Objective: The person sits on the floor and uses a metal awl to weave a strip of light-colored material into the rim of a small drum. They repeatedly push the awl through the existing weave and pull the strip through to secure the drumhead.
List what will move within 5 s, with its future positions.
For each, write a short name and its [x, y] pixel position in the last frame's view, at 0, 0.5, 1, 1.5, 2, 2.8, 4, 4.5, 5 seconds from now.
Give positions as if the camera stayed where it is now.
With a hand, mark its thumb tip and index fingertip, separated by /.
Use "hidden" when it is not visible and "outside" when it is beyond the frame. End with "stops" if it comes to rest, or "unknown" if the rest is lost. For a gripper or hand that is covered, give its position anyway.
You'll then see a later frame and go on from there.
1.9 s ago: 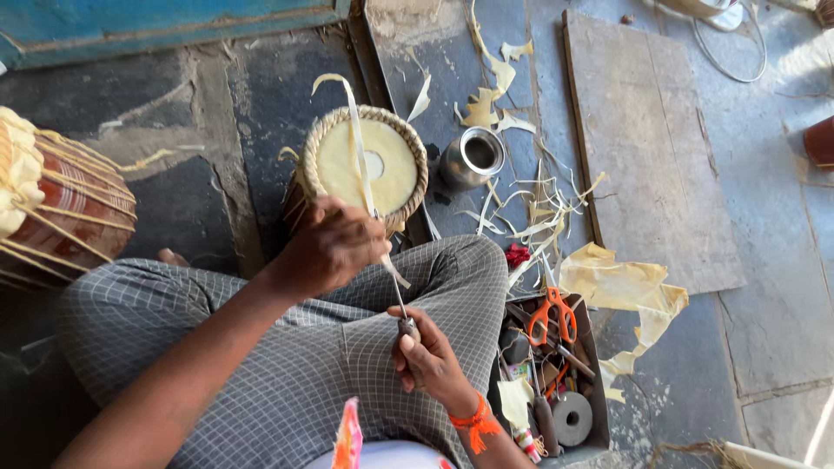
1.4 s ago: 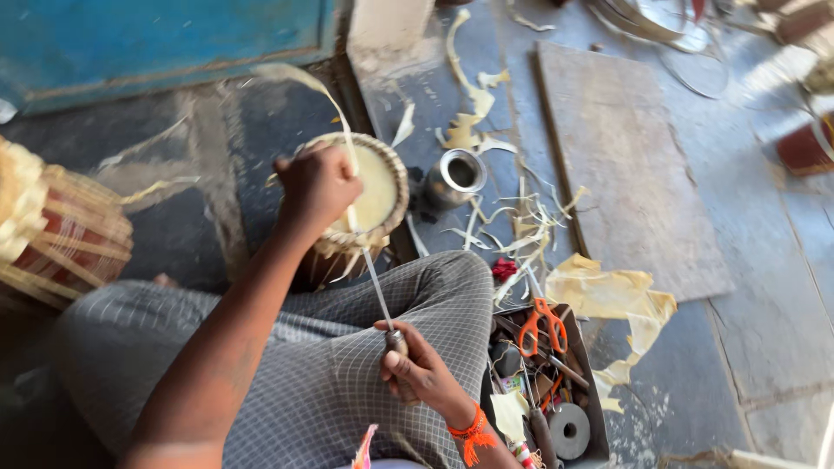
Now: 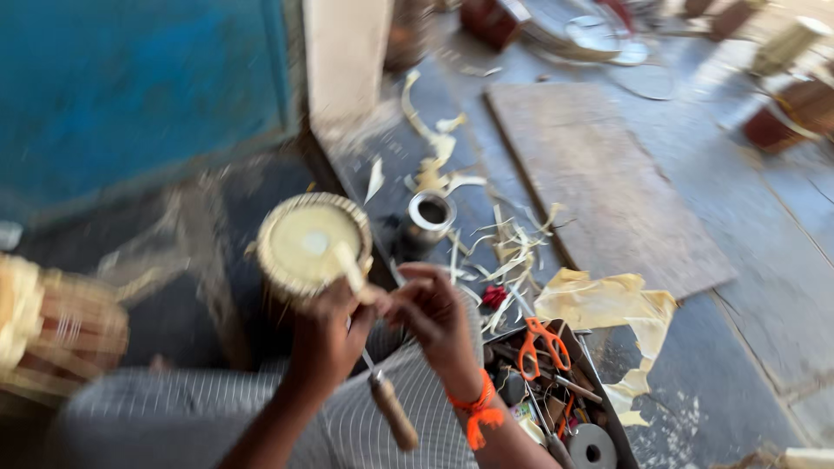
small wooden drum with braided rim: [314, 258] [302, 244] [296, 247] [312, 238] [324, 238] [324, 254] [330, 268] [334, 278] [315, 243]
metal awl with wooden handle: [375, 378] [361, 357] [361, 360] [401, 350] [463, 458] [392, 430] stops
long pale hide strip: [354, 276] [301, 241] [309, 244] [332, 249] [331, 270] [352, 337] [344, 334] [339, 326] [331, 288]
left hand: [378, 301]/[379, 294] [307, 264]/[291, 270] [328, 273]/[310, 274] [342, 292]/[338, 293] [333, 288]/[327, 289] [335, 303]/[322, 299] [327, 346]/[324, 325] [331, 330]/[330, 316] [321, 287]/[319, 276]
right hand: [399, 302]/[402, 271] [349, 385]/[348, 352] [342, 387]/[337, 364] [406, 369]/[404, 374] [477, 465]/[477, 454] [400, 370]/[387, 382] [358, 345]/[366, 341] [341, 327]/[342, 347] [320, 316]/[333, 311]

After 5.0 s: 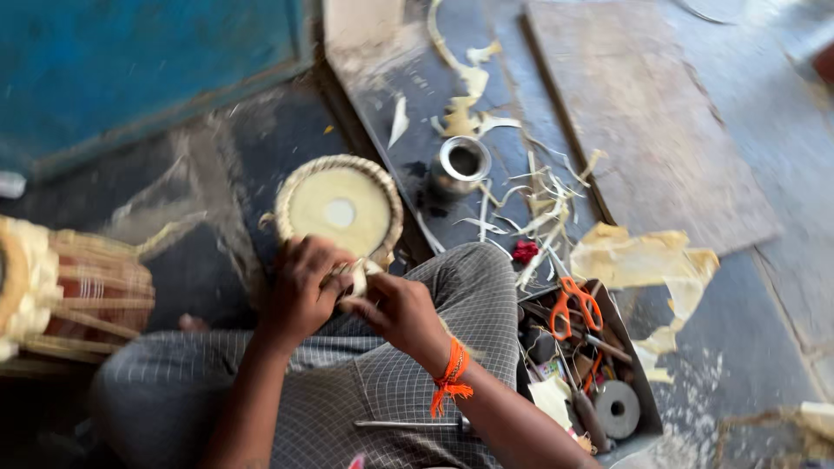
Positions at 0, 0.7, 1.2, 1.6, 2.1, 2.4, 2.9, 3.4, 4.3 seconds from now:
small wooden drum with braided rim: [339, 224] [336, 218] [348, 228] [339, 213] [352, 239] [349, 227] [350, 235] [335, 264] [346, 245]
long pale hide strip: [361, 274] [353, 268] [421, 289] [383, 267] [426, 298] [399, 281] [410, 236] [367, 162] [312, 164]
left hand: [350, 274]/[347, 262] [335, 276]/[342, 260] [336, 274]/[350, 258] [363, 270]/[359, 245] [369, 270]/[362, 262] [370, 258]/[362, 251] [369, 259]/[359, 261] [327, 215]/[314, 219] [313, 193]/[309, 196]
right hand: [352, 305]/[365, 297] [357, 310]/[359, 305] [364, 313]/[363, 310] [385, 291]/[396, 268] outside outside [407, 199]/[384, 206] [381, 230]/[373, 256] unknown

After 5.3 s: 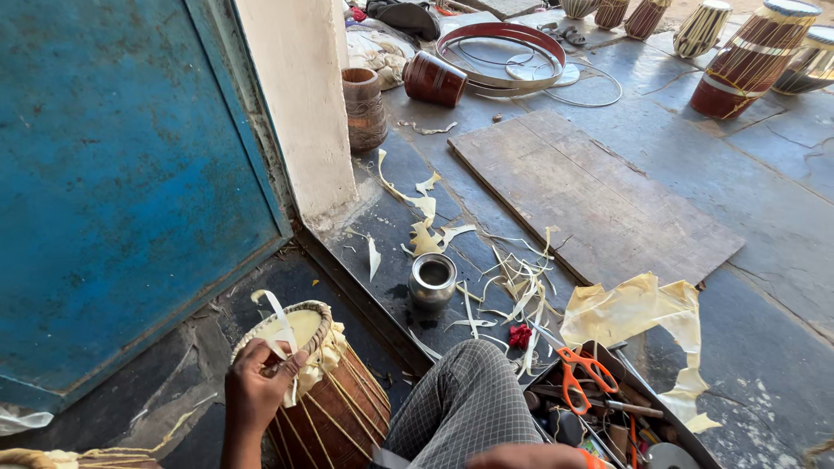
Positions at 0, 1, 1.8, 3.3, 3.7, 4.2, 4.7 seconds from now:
small wooden drum with braided rim: [317, 388] [313, 394] [307, 394] [298, 396] [286, 384] [290, 387] [290, 370]
metal awl with wooden handle: hidden [420, 443] [425, 442] [427, 391] [402, 368] [381, 382] [390, 342]
long pale hide strip: [281, 319] [269, 307] [283, 325] [242, 323] [239, 306] [264, 290] [276, 302]
left hand: [292, 352]/[286, 352] [290, 347]/[284, 354] [273, 346]/[272, 345] [271, 353]/[265, 366] [281, 334]/[256, 332] [284, 346]/[270, 335] [297, 358]/[284, 352]

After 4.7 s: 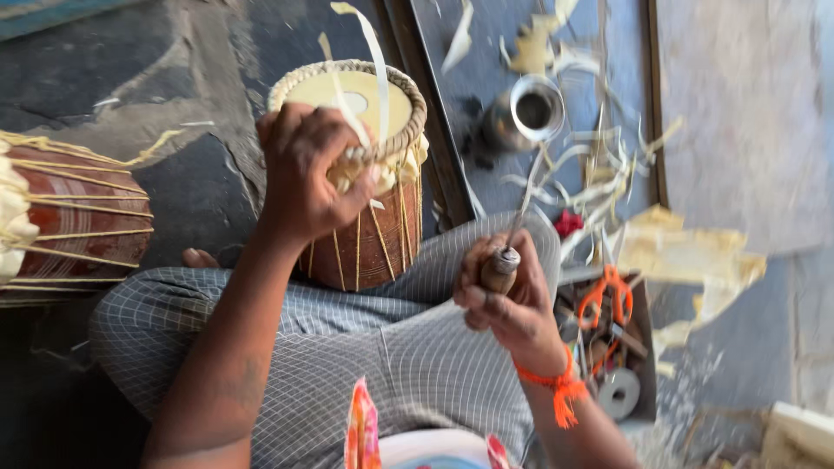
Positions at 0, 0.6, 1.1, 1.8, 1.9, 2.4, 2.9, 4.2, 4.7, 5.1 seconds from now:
small wooden drum with braided rim: [354, 176] [360, 202] [358, 199] [366, 173] [360, 177] [358, 174] [360, 169] [335, 197] [339, 197] [351, 196]
metal awl with wooden handle: [511, 241] outside [690, 459] [481, 265] [471, 263] [451, 263] [441, 267] [425, 244] [400, 256] [383, 238]
long pale hide strip: [378, 72] hidden hidden [378, 80] [374, 97] [374, 107] [386, 96] [351, 79] [345, 66] [352, 60]
left hand: [370, 168]/[356, 148] [348, 173]/[332, 149] [352, 189]/[330, 171] [381, 156]/[361, 131] [372, 149]/[355, 125] [362, 146]/[361, 123] [408, 169]/[371, 116] [385, 164]/[333, 140] [381, 146]/[333, 136] [359, 129]/[330, 135]
right hand: [485, 297]/[494, 268] [748, 467]/[753, 451] [703, 421]/[711, 396] [497, 315]/[481, 280] [486, 310]/[472, 276] [464, 314]/[470, 265] [448, 328]/[461, 270] [448, 289]/[446, 251] [429, 283]/[409, 255] [392, 282]/[378, 241]

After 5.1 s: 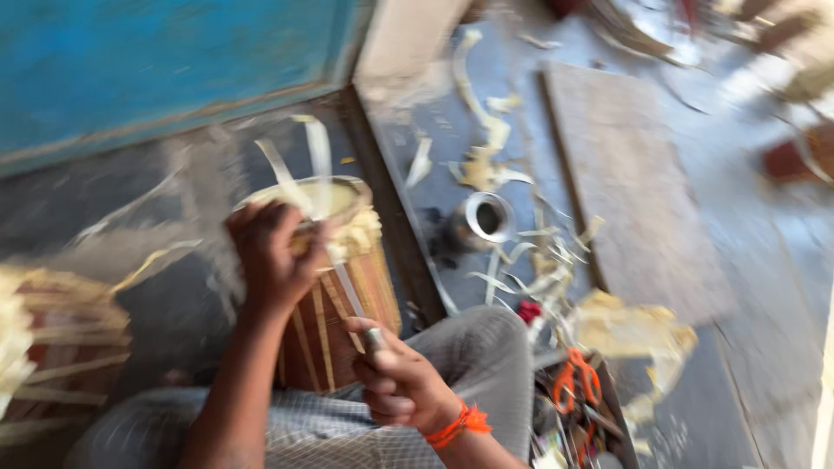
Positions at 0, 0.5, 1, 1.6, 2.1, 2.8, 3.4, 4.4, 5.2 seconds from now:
small wooden drum with braided rim: [326, 284] [326, 288] [330, 288] [328, 292] [326, 289] [323, 292] [321, 287] [358, 304] [328, 291]
metal awl with wooden handle: [361, 319] [375, 336] [375, 336] [375, 336] [375, 336] [375, 336] [371, 334] [449, 385] outside
long pale hide strip: [319, 167] [336, 203] [346, 206] [360, 191] [350, 193] [358, 201] [355, 183] [444, 200] [385, 184]
left hand: [330, 223]/[302, 231] [333, 246]/[334, 240] [341, 243]/[341, 235] [345, 249]/[333, 236] [345, 246]/[329, 241] [334, 245]/[316, 254] [345, 239]/[332, 242] [410, 253]/[405, 246] [342, 251]/[336, 241]
right hand: [372, 362]/[354, 323] [396, 284]/[381, 288] [358, 270]/[356, 272] [359, 251]/[347, 226] [364, 256]/[351, 227] [398, 262]/[387, 248] [365, 367]/[363, 328] [423, 411]/[425, 370] [396, 398]/[393, 376]

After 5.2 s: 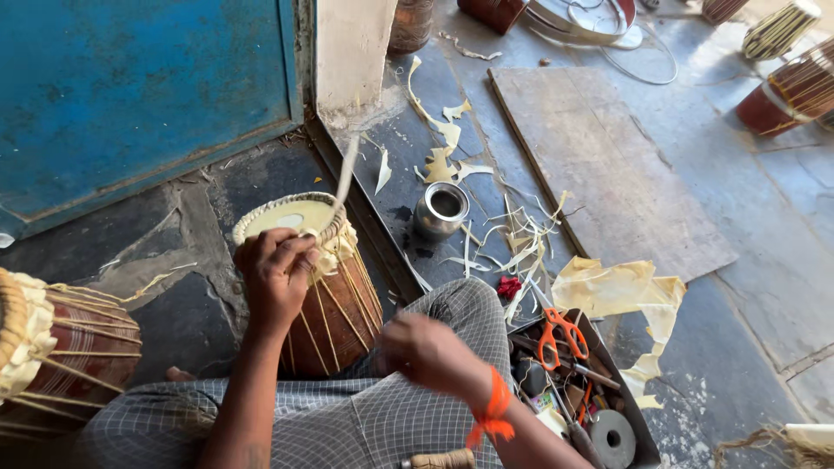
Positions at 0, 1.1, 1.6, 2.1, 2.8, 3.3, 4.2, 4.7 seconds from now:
small wooden drum with braided rim: [313, 284] [314, 268] [310, 272] [301, 267] [307, 275] [303, 273] [291, 253] [290, 249]
metal awl with wooden handle: [414, 462] hidden hidden hidden [396, 460] [430, 217] [307, 151] [262, 151]
long pale hide strip: [343, 189] [314, 209] [310, 190] [312, 197] [298, 206] [295, 210] [292, 198] [315, 208]
left hand: [319, 249]/[312, 241] [320, 251]/[303, 237] [318, 250]/[308, 238] [319, 246]/[318, 239] [308, 252]/[300, 256] [328, 246]/[314, 251] [330, 244]/[323, 250] [328, 250]/[326, 255]
right hand: [385, 366]/[380, 347] [322, 255]/[336, 253] [358, 276]/[363, 271] [354, 240]/[355, 247] [455, 447]/[455, 432] [510, 218]/[473, 238] [419, 63]/[377, 101] [295, 21]/[276, 45]

